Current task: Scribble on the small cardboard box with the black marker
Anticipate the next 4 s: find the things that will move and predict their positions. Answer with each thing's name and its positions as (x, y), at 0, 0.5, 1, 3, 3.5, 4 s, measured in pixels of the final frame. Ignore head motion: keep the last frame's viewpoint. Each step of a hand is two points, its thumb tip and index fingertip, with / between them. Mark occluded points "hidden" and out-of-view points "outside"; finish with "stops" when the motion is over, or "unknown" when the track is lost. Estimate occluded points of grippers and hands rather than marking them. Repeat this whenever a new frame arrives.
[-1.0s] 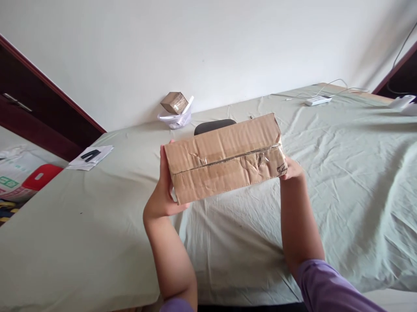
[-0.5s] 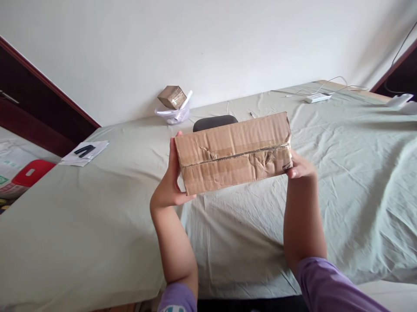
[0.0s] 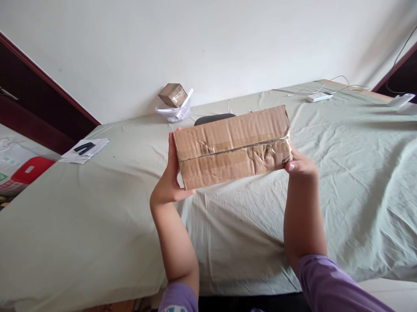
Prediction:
taped cardboard box with black scribbles: (233, 148) (233, 149) (232, 147) (219, 150) (228, 148) (221, 146)
right hand: (283, 167)/(258, 125) (286, 168)/(259, 124) (285, 167)/(258, 128) (265, 189)/(257, 112) unknown

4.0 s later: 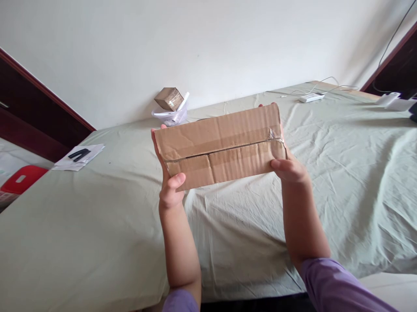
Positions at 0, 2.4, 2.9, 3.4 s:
taped cardboard box with black scribbles: (220, 147) hidden hidden (233, 128)

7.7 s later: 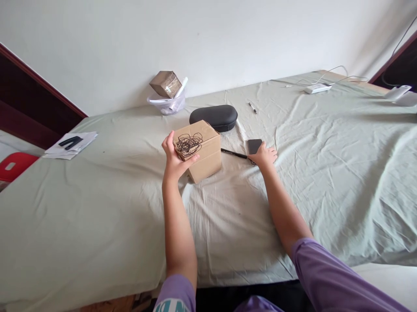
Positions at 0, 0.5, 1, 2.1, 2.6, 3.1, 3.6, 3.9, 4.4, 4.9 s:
taped cardboard box with black scribbles: (198, 150) (200, 150) (201, 150) (198, 148) (198, 148) (219, 145) stops
black marker: (234, 153) (234, 153) (233, 154) (137, 153) (227, 150) (251, 147) (247, 154) (247, 155) (246, 156) (244, 157)
left hand: (199, 157)/(173, 132) (200, 160)/(175, 133) (199, 159)/(176, 133) (109, 145)/(140, 151) (200, 166)/(178, 126) (216, 171)/(194, 126) (217, 173)/(198, 129) stops
right hand: (249, 157)/(264, 144) (249, 157)/(262, 146) (235, 156)/(235, 156) (217, 161)/(225, 161) (210, 151)/(207, 154) (226, 142)/(220, 144) (223, 156)/(222, 159) (224, 155)/(222, 158) (221, 157)/(221, 158) (219, 159)/(220, 160)

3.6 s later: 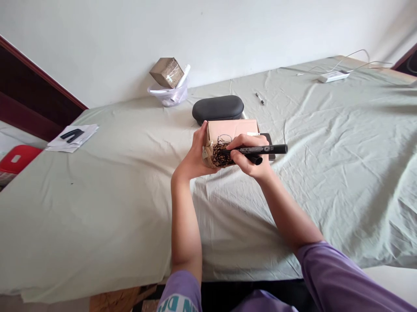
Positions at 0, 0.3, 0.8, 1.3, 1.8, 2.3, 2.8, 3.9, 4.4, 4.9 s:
taped cardboard box with black scribbles: (227, 141) (228, 140) (229, 140) (228, 140) (229, 141) (230, 142) (230, 142) (221, 140) (214, 139) (214, 139)
black marker: (259, 150) (260, 151) (258, 153) (257, 154) (258, 153) (265, 144) (265, 140) (291, 123) (215, 141) (180, 157)
right hand: (232, 152)/(231, 155) (233, 151)/(231, 155) (230, 153)/(229, 155) (228, 155)/(228, 157) (229, 156)/(230, 160) (240, 137)/(237, 142) (242, 132)/(240, 140) (263, 118)/(263, 130) (212, 161)/(217, 161) (217, 161)/(225, 162)

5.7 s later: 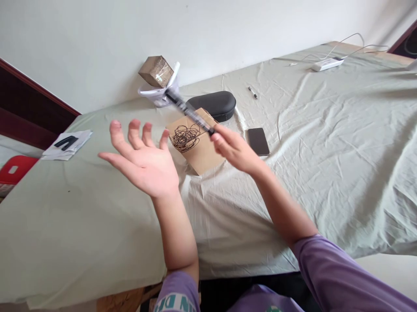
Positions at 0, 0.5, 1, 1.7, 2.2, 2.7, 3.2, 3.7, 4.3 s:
taped cardboard box with black scribbles: (195, 142) (198, 141) (197, 141) (200, 141) (206, 136) (185, 136) (192, 135) (195, 134) (197, 134)
black marker: (191, 114) (228, 135) (230, 146) (230, 146) (230, 146) (230, 146) (230, 146) (230, 146) (225, 146)
black smartphone: (258, 141) (258, 141) (255, 140) (247, 99) (163, 165) (207, 125) (253, 138) (255, 136) (258, 136)
left hand: (92, 151)/(127, 118) (199, 152)/(169, 125) (199, 153)/(167, 124) (201, 152)/(171, 124) (191, 192)/(162, 177) (196, 157)/(161, 126) stops
right hand: (202, 141)/(209, 151) (233, 142)/(233, 145) (247, 148)/(264, 133) (244, 113)/(232, 110) (185, 199)/(158, 172) (227, 109)/(200, 131) (260, 132)/(254, 140) (247, 142)/(262, 136) (229, 148)/(231, 146)

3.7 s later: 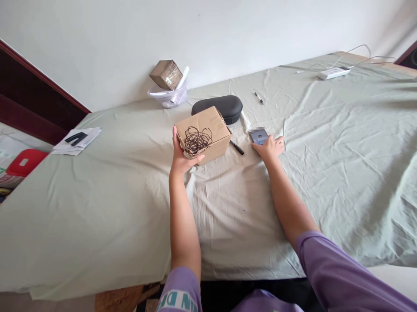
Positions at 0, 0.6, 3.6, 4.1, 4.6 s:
taped cardboard box with black scribbles: (203, 135) (205, 136) (240, 164) (236, 135) (232, 108)
left hand: (204, 156)/(173, 125) (206, 157)/(174, 125) (172, 148)/(188, 146) unknown
right hand: (252, 146)/(268, 141) (235, 151)/(236, 149) unknown

